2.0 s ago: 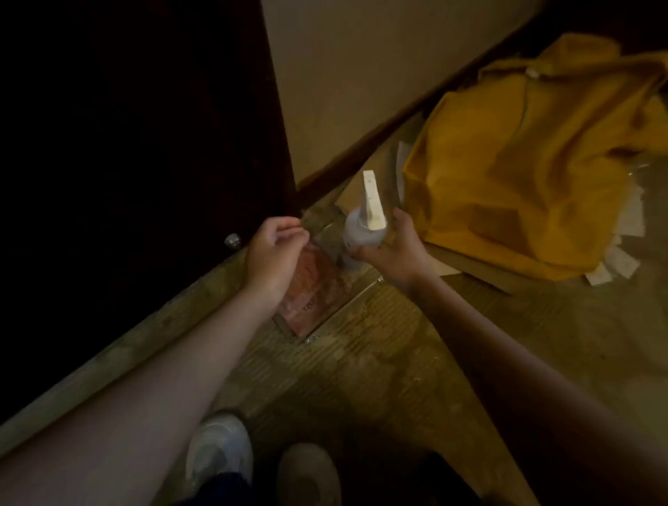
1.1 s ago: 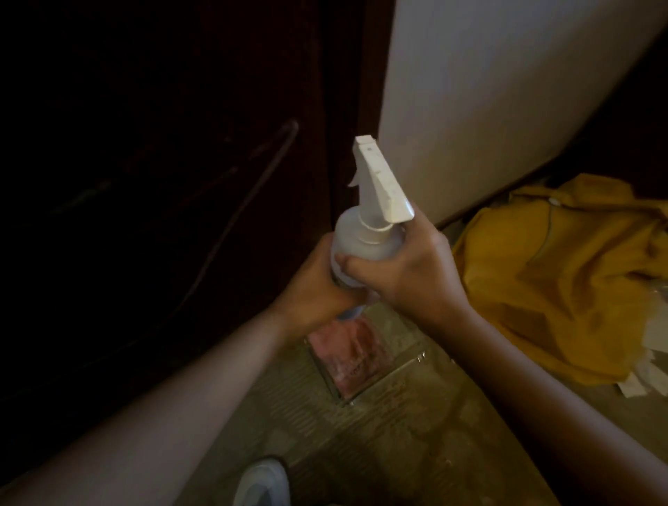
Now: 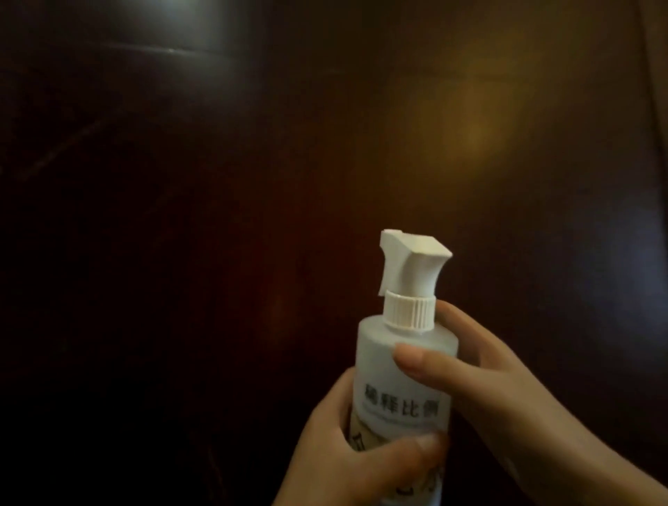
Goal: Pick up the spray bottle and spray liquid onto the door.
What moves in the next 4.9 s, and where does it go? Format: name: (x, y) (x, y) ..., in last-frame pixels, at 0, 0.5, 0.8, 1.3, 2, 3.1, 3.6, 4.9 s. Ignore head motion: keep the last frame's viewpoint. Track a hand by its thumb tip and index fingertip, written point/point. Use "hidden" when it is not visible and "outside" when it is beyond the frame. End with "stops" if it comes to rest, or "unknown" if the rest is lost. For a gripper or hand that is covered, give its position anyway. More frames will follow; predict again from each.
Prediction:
white spray bottle with blue label: (403, 391) outside outside outside outside outside outside outside
left hand: (443, 479)/(422, 365) outside outside outside outside outside outside outside
right hand: (406, 378)/(379, 298) outside outside outside outside outside outside outside

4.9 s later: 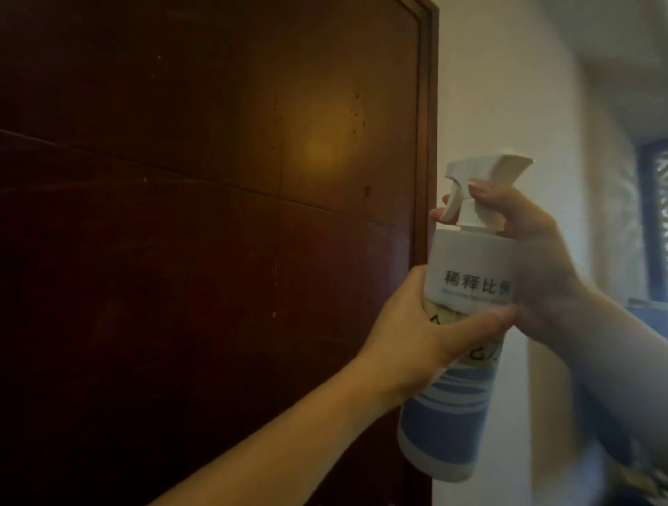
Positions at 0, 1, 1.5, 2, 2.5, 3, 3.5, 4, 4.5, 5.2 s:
white spray bottle with blue label: (468, 313) (132, 390) outside outside outside outside outside outside outside outside
left hand: (508, 316)/(477, 274) (181, 395)/(177, 310) outside outside outside outside outside outside outside outside
right hand: (466, 190)/(440, 212) (93, 207)/(105, 231) outside outside outside outside outside/(206, 479) (351, 479)/(351, 458) (378, 489)/(391, 488) outside

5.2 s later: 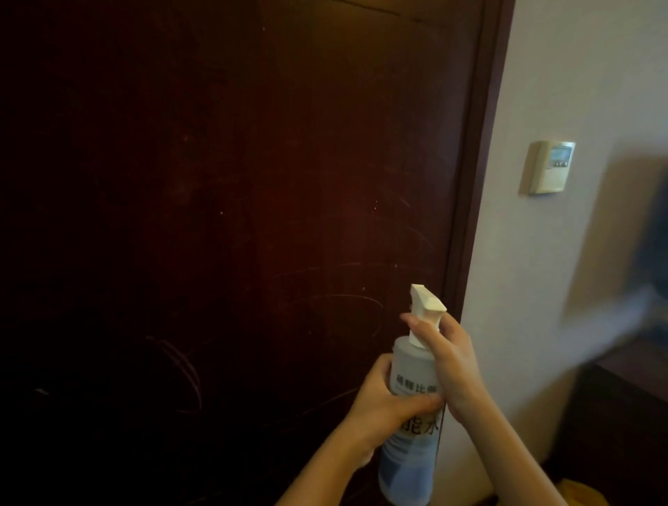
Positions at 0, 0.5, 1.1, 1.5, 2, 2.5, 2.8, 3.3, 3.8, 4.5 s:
white spray bottle with blue label: (413, 399) (382, 468) outside outside outside outside outside outside outside outside
left hand: (441, 397)/(418, 359) (411, 465)/(386, 413) outside/(300, 449) outside/(176, 505) outside outside outside outside outside outside
right hand: (401, 315)/(405, 313) (367, 379)/(374, 377) (274, 424)/(280, 411) (124, 498)/(139, 474) outside outside outside outside (359, 478)/(364, 473) outside/(410, 505)

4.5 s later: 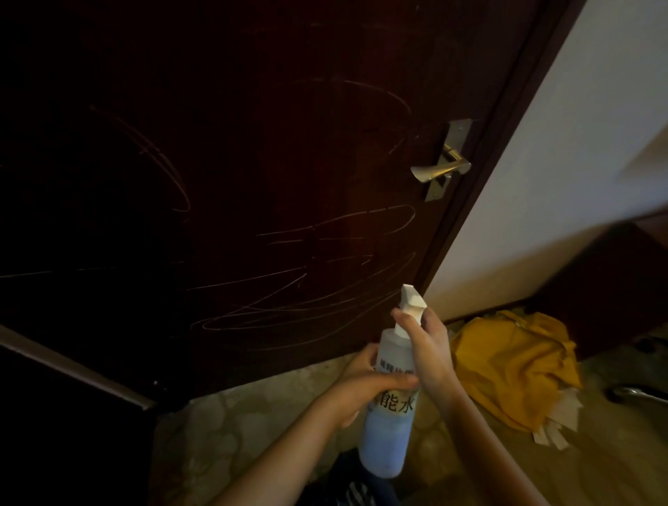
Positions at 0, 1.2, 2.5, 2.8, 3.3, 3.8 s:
white spray bottle with blue label: (395, 383) (304, 411) (225, 413) (202, 423) (189, 439) (240, 410)
left hand: (415, 380)/(398, 346) (321, 403)/(313, 371) (238, 406)/(230, 377) (213, 410)/(210, 385) (195, 431)/(191, 408) (248, 403)/(244, 388)
right hand: (392, 310)/(396, 310) (285, 341)/(293, 344) (188, 352)/(203, 347) (163, 364)/(175, 359) (132, 392)/(145, 383) (205, 366)/(214, 363)

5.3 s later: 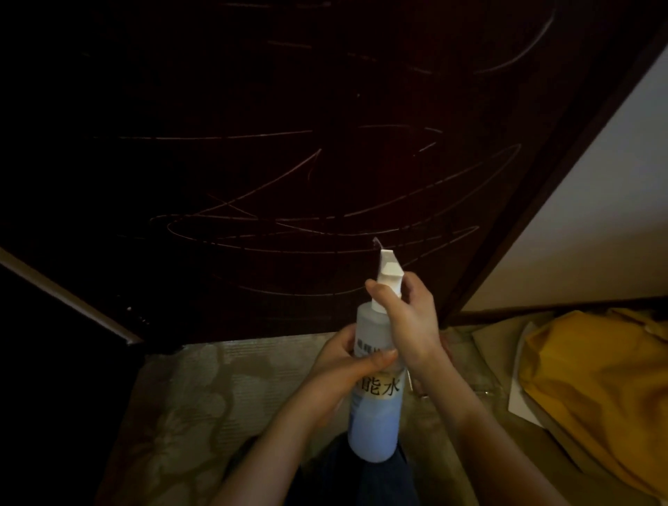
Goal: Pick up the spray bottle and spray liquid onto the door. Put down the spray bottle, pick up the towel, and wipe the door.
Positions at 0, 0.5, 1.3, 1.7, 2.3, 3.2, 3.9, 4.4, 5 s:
white spray bottle with blue label: (378, 362) (396, 379) (499, 332) (504, 333) (491, 346) (491, 353) (491, 353) hidden hidden
folded pink-orange towel: (430, 350) (430, 350) (430, 350) (430, 350) (430, 350) (431, 357) (427, 356) (462, 290) outside
left hand: (396, 358)/(384, 325) (412, 363)/(396, 340) (514, 348)/(497, 314) (513, 350)/(509, 328) (488, 353)/(492, 346) (428, 350)/(422, 332) (418, 342)/(417, 341) (443, 270)/(449, 258) unknown
right hand: (366, 281)/(376, 283) (365, 303)/(373, 304) (506, 301)/(508, 298) (485, 331)/(511, 312) (475, 346)/(495, 334) (447, 374)/(448, 366) (438, 341)/(441, 343) (486, 274)/(490, 274) unknown

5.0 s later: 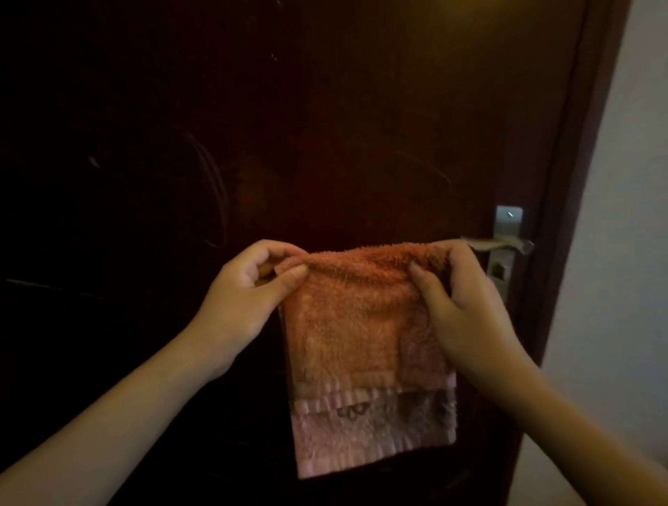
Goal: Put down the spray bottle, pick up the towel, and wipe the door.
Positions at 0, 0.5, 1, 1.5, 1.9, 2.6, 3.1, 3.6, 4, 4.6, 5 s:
folded pink-orange towel: (368, 355) (229, 51) outside outside outside outside outside outside outside outside outside
left hand: (308, 266)/(312, 255) outside outside outside outside outside outside outside outside outside outside
right hand: (409, 259)/(414, 263) outside outside outside outside outside outside outside outside outside outside

